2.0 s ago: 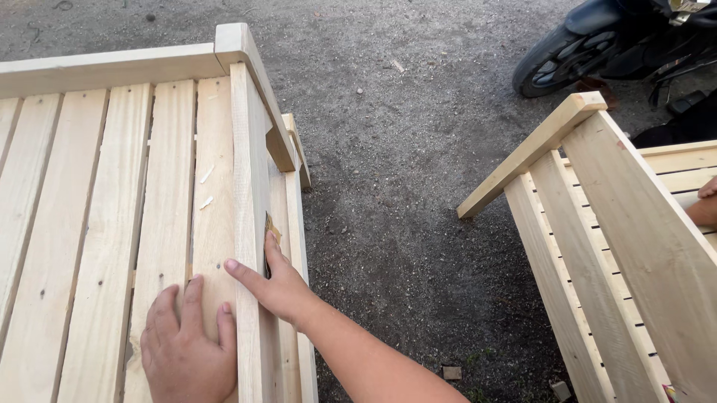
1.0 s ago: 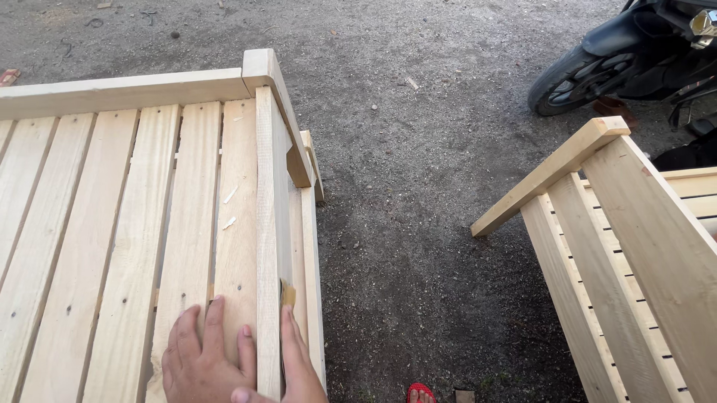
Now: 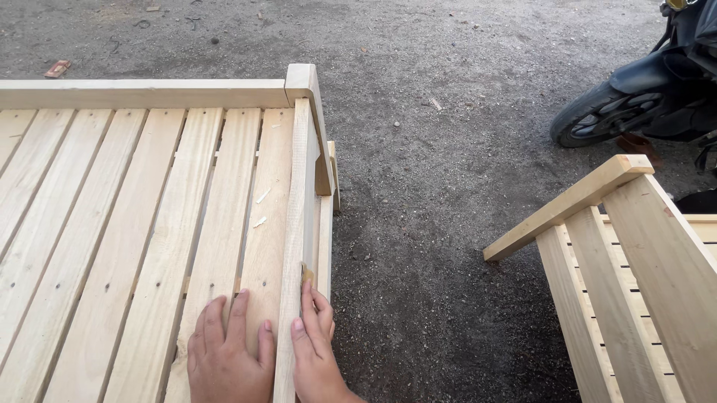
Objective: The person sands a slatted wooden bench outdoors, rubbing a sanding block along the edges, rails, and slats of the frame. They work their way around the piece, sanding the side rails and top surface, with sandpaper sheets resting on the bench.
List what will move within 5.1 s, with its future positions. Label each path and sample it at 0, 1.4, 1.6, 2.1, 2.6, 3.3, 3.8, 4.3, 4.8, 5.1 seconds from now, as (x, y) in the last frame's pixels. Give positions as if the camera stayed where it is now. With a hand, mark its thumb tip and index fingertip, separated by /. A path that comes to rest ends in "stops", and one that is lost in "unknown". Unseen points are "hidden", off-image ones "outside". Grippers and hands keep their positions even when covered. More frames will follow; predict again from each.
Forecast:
folded yellow-backed black sandpaper: (306, 276) (299, 182) (304, 181) (306, 205) (300, 282) (305, 199) (281, 307) (301, 321) (309, 289) (308, 319)
left hand: (265, 325)/(240, 293) (249, 272)/(212, 249) (247, 274)/(211, 253) (243, 279)/(205, 257) (239, 284)/(203, 259) (242, 278)/(206, 258) (240, 270)/(224, 250) (259, 339)/(250, 303) (264, 334)/(253, 299) (265, 336)/(254, 300)
right hand: (296, 319)/(307, 285) (271, 187)/(310, 151) (281, 202)/(311, 170) (311, 216)/(309, 211) (308, 293)/(307, 274) (304, 209)/(304, 190) (268, 324)/(282, 286) (305, 338)/(303, 307) (314, 301)/(306, 275) (312, 336)/(306, 305)

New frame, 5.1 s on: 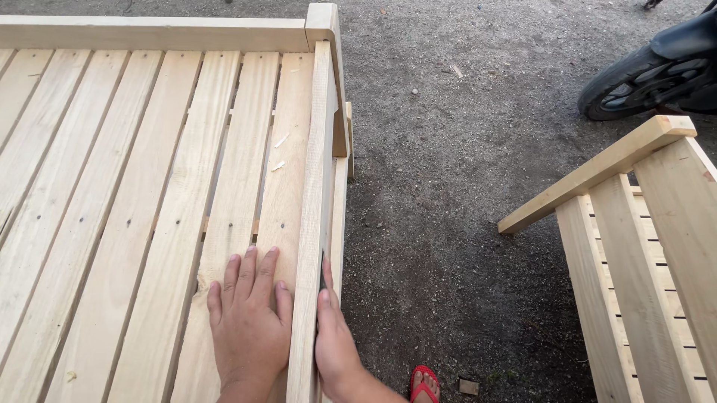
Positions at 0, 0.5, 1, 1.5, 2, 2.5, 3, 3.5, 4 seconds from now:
folded yellow-backed black sandpaper: (323, 272) (320, 279) (315, 264) (322, 259) (325, 138) (327, 91) (316, 269) (319, 250) (320, 230)
left hand: (281, 284)/(270, 250) (278, 288)/(268, 252) (278, 289)/(267, 254) (285, 287)/(273, 252) (284, 281)/(274, 253) (282, 207)/(259, 178) (278, 197)/(256, 170) (274, 197)/(253, 168) (273, 202)/(250, 172)
right hand: (327, 287)/(321, 260) (324, 293)/(322, 262) (291, 304)/(307, 258) (285, 308)/(313, 254) (293, 186)/(317, 134) (310, 118)/(318, 85) (306, 282)/(323, 253) (321, 260)/(322, 231) (323, 239)/(325, 218)

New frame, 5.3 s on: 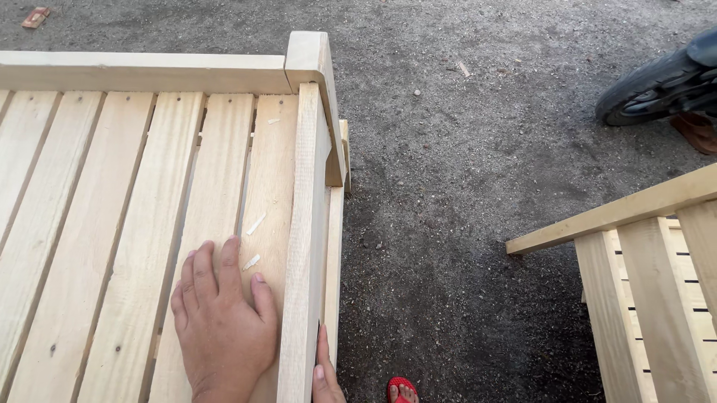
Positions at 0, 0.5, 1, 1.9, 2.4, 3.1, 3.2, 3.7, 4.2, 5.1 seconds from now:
folded yellow-backed black sandpaper: (318, 341) (321, 246) (319, 253) (313, 279) (316, 274) (315, 308) (319, 275) (315, 286) (306, 317) (312, 256)
right hand: (323, 344)/(322, 312) (327, 271)/(324, 245) (324, 284)/(323, 254) (318, 323)/(317, 290) (320, 309)/(317, 281) (319, 331)/(319, 297) (324, 305)/(321, 281) (318, 321)/(317, 297) (304, 336)/(315, 302) (304, 294)/(314, 256)

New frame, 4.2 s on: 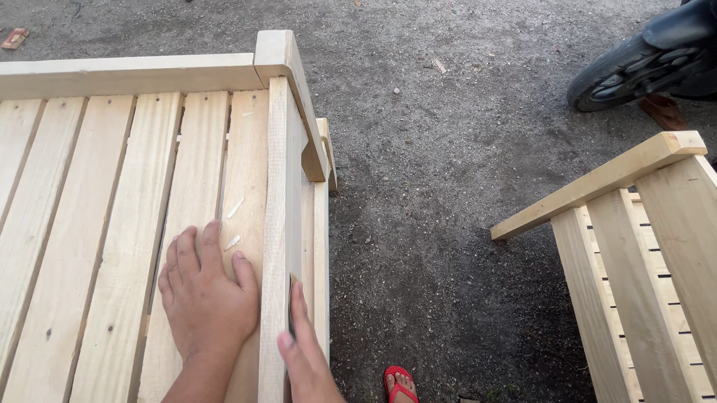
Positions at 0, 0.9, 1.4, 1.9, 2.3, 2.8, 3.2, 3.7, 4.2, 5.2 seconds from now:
folded yellow-backed black sandpaper: (292, 302) (293, 241) (299, 291) (304, 227) (314, 291) (313, 305) (305, 311) (289, 251) (282, 244) (252, 350)
left hand: (238, 258)/(209, 226) (241, 264)/(212, 231) (239, 270)/(208, 235) (242, 270)/(212, 235) (242, 257)/(212, 223) (240, 252)/(210, 219) (239, 254)/(210, 220) (242, 252)/(212, 220) (251, 247)/(222, 217) (287, 247)/(227, 183)
right hand: (291, 318)/(302, 289) (286, 275)/(296, 242) (301, 306)/(306, 268) (314, 223)/(301, 212) (341, 263)/(291, 267) (313, 298)/(295, 290) (304, 327)/(301, 302) (292, 292)/(289, 255) (303, 293)/(283, 250) (277, 233)/(251, 229)

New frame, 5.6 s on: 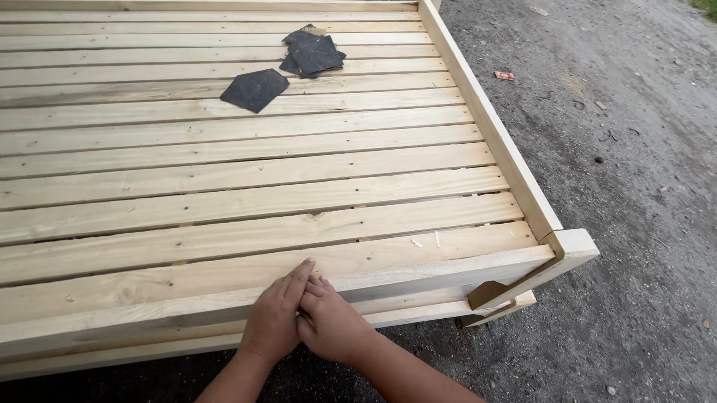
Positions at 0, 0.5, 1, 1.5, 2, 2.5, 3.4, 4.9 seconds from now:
folded yellow-backed black sandpaper: (313, 276) (237, 293) (338, 278) (73, 314) (265, 288) (297, 294) (276, 303) (266, 307)
left hand: (307, 300)/(312, 259) (275, 295)/(265, 267) (360, 278)/(352, 254) (88, 301)/(68, 297) (289, 282)/(276, 270) (306, 282)/(272, 297) (285, 300)/(267, 289) (273, 299)/(249, 303)
right hand: (297, 316)/(289, 300) (328, 246)/(317, 235) (305, 224)/(288, 237) (288, 260)/(270, 256) (292, 235)/(269, 223) (315, 260)/(295, 257) (320, 250)/(303, 252) (298, 275)/(267, 262)

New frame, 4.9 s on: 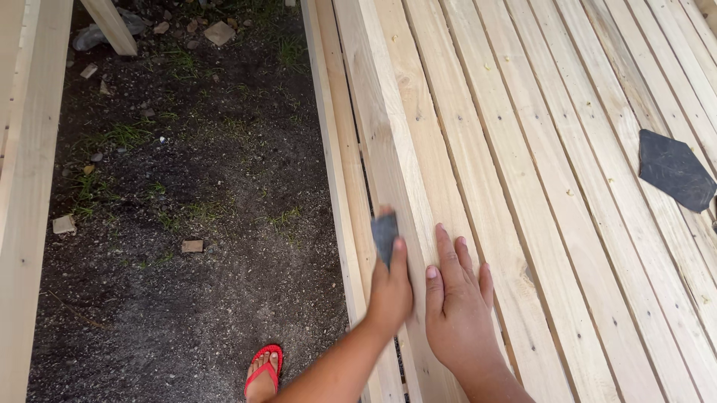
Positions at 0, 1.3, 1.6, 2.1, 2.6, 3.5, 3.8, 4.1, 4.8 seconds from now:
folded yellow-backed black sandpaper: (385, 235) (362, 169) (404, 299) (403, 194) (390, 143) (394, 231) (376, 143) (394, 245) (388, 190)
left hand: (397, 243)/(387, 216) (372, 175)/(383, 183) (413, 282)/(402, 249) (433, 222)/(449, 204) (393, 150)/(390, 125) (400, 260)/(397, 233) (385, 175)/(385, 165) (398, 272)/(399, 249) (391, 212)/(395, 190)
right hand: (433, 271)/(442, 230) (419, 235)/(431, 200) (424, 236)/(430, 203) (430, 250)/(432, 214) (438, 246)/(428, 218) (452, 239)/(433, 212) (446, 228)/(426, 206) (445, 228)/(418, 217) (418, 119)/(402, 113)

